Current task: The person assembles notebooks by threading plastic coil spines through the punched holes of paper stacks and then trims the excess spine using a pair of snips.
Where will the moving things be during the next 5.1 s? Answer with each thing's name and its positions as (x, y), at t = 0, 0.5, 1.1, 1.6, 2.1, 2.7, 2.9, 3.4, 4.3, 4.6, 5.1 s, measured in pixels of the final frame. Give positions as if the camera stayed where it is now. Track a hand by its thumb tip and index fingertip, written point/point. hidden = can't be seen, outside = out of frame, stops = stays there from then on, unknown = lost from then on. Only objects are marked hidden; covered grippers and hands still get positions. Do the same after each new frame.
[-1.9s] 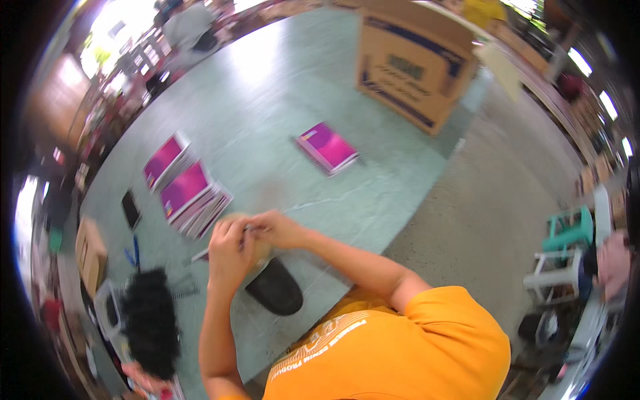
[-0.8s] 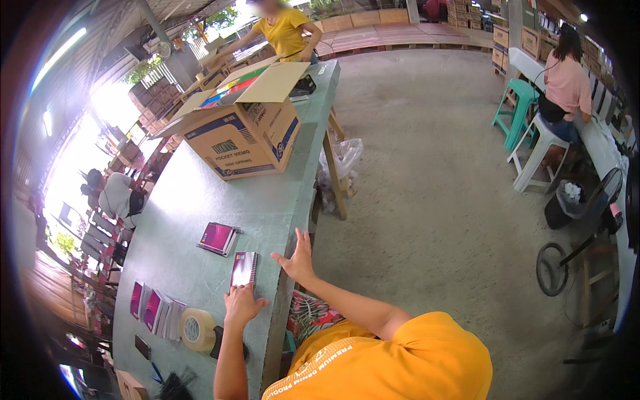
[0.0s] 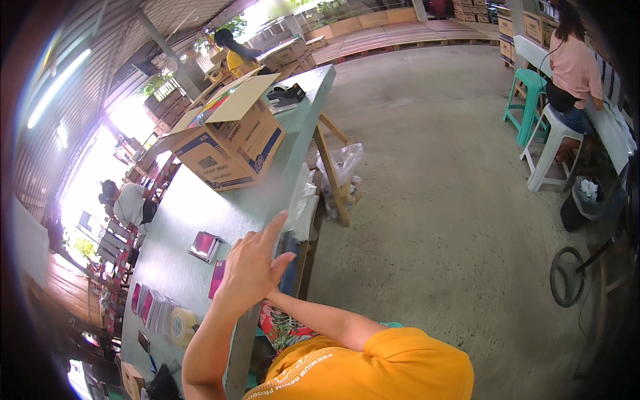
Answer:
purple spiral notebook: (217, 278) (217, 278) (219, 281) (190, 250) (197, 256) (201, 247) stops
purple spiral notebook: (146, 305) (146, 305) (146, 305) (146, 305) (146, 305) (146, 305) (146, 305) (152, 309) (171, 323) (168, 301) (189, 299)
left hand: (283, 260)/(278, 214) (363, 251)/(363, 225) (207, 366)/(206, 366) (210, 367)/(210, 366) (209, 368)/(208, 367) (208, 368)/(207, 367) (210, 370)/(209, 369) (209, 365)/(208, 364) (184, 328)/(182, 327) (156, 317)/(155, 314) (163, 319)/(159, 315)
right hand: (240, 285)/(265, 259) (241, 275)/(266, 252) (249, 276)/(250, 245) (213, 225)/(211, 230) (212, 258)/(207, 237) (211, 243)/(208, 235) (212, 239)/(206, 235) (162, 314)/(155, 313) (169, 319)/(157, 312) (170, 301)/(170, 297) (190, 293)/(192, 295)

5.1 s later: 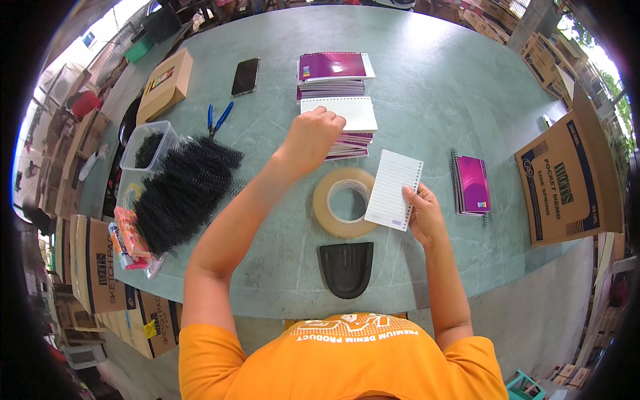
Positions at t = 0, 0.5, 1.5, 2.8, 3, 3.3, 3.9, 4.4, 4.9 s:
purple spiral notebook: (394, 190) (400, 199) (349, 191) (346, 192) (351, 195) (350, 191) (348, 185) (348, 184) (350, 178)
black plastic coil spine: hidden hidden hidden hidden (261, 176) (284, 182) (275, 180) (307, 202) (300, 173)
left hand: (330, 140)/(332, 129) (320, 135)/(328, 113) (337, 205)/(334, 190) (248, 180)/(247, 169) (254, 184)/(246, 175) (281, 190)/(281, 180) (282, 188)/(273, 179) (286, 182)/(285, 172) (299, 183)/(305, 177)
right hand: (405, 187)/(396, 181) (410, 195)/(401, 190) (371, 196)/(374, 178) (349, 195)/(349, 186) (354, 197)/(357, 189) (347, 192)/(350, 187) (341, 186)/(345, 180) (340, 185)/(345, 181) (342, 178)/(345, 170)

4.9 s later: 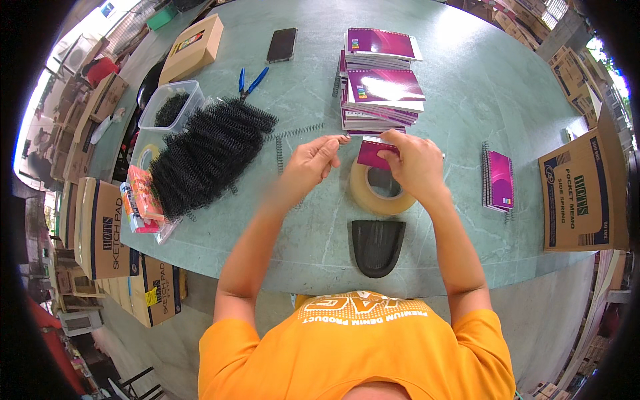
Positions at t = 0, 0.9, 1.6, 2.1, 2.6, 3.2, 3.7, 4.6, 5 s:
purple spiral notebook: (390, 154) (391, 155) (396, 159) (398, 160) (391, 172) (393, 166) (397, 166) (408, 168) (415, 175)
black rubber pad: (378, 247) (378, 247) (378, 247) (375, 250) (361, 179) (360, 202) (385, 187) (405, 164) (406, 183)
black plastic coil spine: (338, 143) (351, 145) (347, 144) (325, 144) (373, 160) (350, 154) (366, 151) (403, 163) (316, 150)
left hand: (338, 152)/(343, 148) (352, 152)/(349, 139) (346, 151)/(338, 142) (360, 238)/(348, 216) (335, 165)/(347, 139) (339, 188)/(350, 161) (358, 170)/(370, 144) (379, 160)/(391, 132) (381, 169)/(395, 139)
right hand: (381, 153)/(385, 146) (379, 149)/(375, 142) (367, 149)/(373, 141) (410, 157)/(412, 146) (400, 168)/(399, 157) (399, 174)/(398, 162) (396, 179)/(394, 163) stops

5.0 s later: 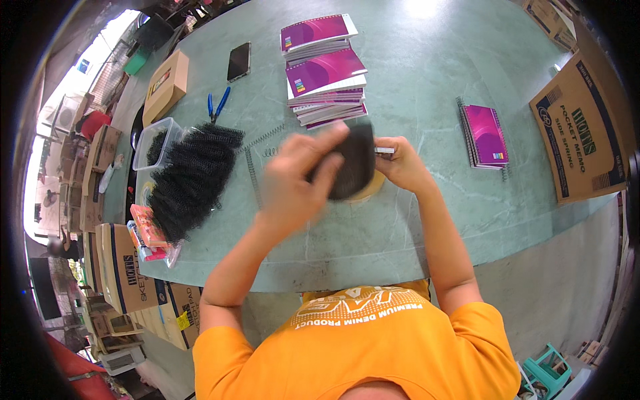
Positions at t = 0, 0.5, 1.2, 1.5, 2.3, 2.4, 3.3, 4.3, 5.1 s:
purple spiral notebook: (380, 151) (347, 155) (341, 142) (346, 143) (351, 156) (354, 166) (483, 126) (444, 96) (444, 96)
black rubber pad: (346, 162) (354, 239) stops
black plastic coil spine: (274, 152) (331, 145) (313, 143) (316, 148) (302, 138) (301, 144) hidden hidden hidden
left hand: (327, 154)/(328, 121) (359, 211)/(358, 185) (379, 161)/(381, 148) (376, 161)/(384, 149) (375, 161)/(378, 139) (374, 160)/(374, 145) (338, 185)/(339, 166) (302, 181)/(302, 174) (332, 174)/(332, 168)
right hand: (364, 158)/(349, 143) (360, 155)/(350, 137) (372, 165)/(366, 161) (372, 167)/(366, 162) (367, 157)/(359, 150) (364, 156)/(358, 152) (493, 131)/(496, 122) (326, 105)/(312, 95) (326, 87)/(318, 80)

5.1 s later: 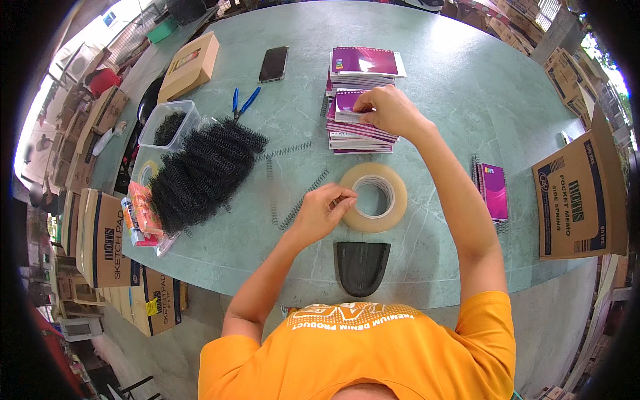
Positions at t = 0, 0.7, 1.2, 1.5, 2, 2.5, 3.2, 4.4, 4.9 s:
purple spiral notebook: (364, 106) (370, 106) (362, 108) (363, 106) (362, 106) (373, 146) (370, 179) (369, 172) (371, 169)
black plastic coil spine: (304, 199) (304, 199) (304, 199) (304, 199) (304, 199) (304, 199) (304, 199) (330, 169) (328, 158)
left hand: (351, 203)/(352, 196) (352, 205)/(354, 197) (354, 204)/(355, 198) (353, 206)/(354, 199) (352, 206)/(353, 199) (357, 162)/(355, 141) (360, 188)/(355, 174) (329, 173)/(327, 173) (329, 167)/(323, 156)
right hand: (364, 119)/(357, 109) (362, 114)/(353, 100) (360, 124)/(352, 101) (355, 121)/(351, 100) (357, 116)/(355, 103) (404, 161)/(406, 137) (381, 178)/(383, 156) (361, 174)/(349, 160) (340, 167)/(342, 155)

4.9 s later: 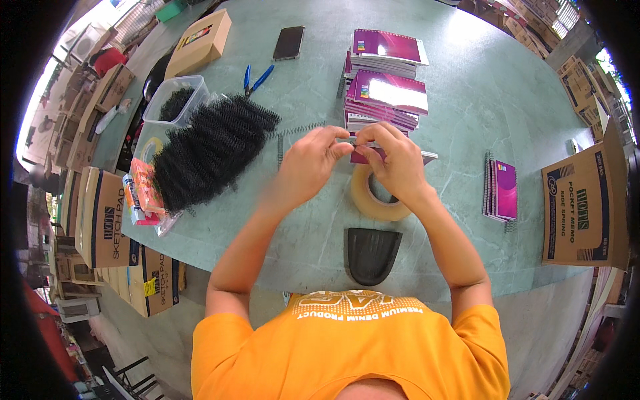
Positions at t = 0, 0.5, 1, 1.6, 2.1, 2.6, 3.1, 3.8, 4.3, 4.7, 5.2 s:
purple spiral notebook: (392, 155) (381, 148) (381, 138) (394, 147) (388, 151) (395, 152) (385, 160) stops
black rubber pad: (373, 256) (376, 258) (378, 264) (348, 160) (361, 212) (324, 185) (324, 185) (324, 185) (324, 185) (327, 187) (346, 195)
black plastic coil spine: (346, 140) (315, 137) (315, 128) (323, 125) (338, 141) (358, 147) (355, 140) (350, 149) (325, 144) (322, 145) (342, 140)
left hand: (348, 150)/(341, 138) (398, 241)/(399, 226) (370, 258)/(379, 233) (334, 152)/(346, 126) (356, 194)/(363, 174) (340, 162)/(341, 151) (343, 155)/(338, 142) (346, 150)/(332, 157) (349, 187)/(346, 169) (331, 191)/(340, 160) (332, 182)/(340, 153)
right hand: (359, 150)/(361, 138) (386, 153)/(385, 138) (389, 139)/(391, 132) (404, 146)/(401, 133) (396, 157)/(392, 146) (371, 161)/(371, 143) (368, 167)/(372, 148) (368, 159)/(368, 150) (364, 157)/(368, 147) (363, 159)/(364, 148) (393, 163)/(392, 149)

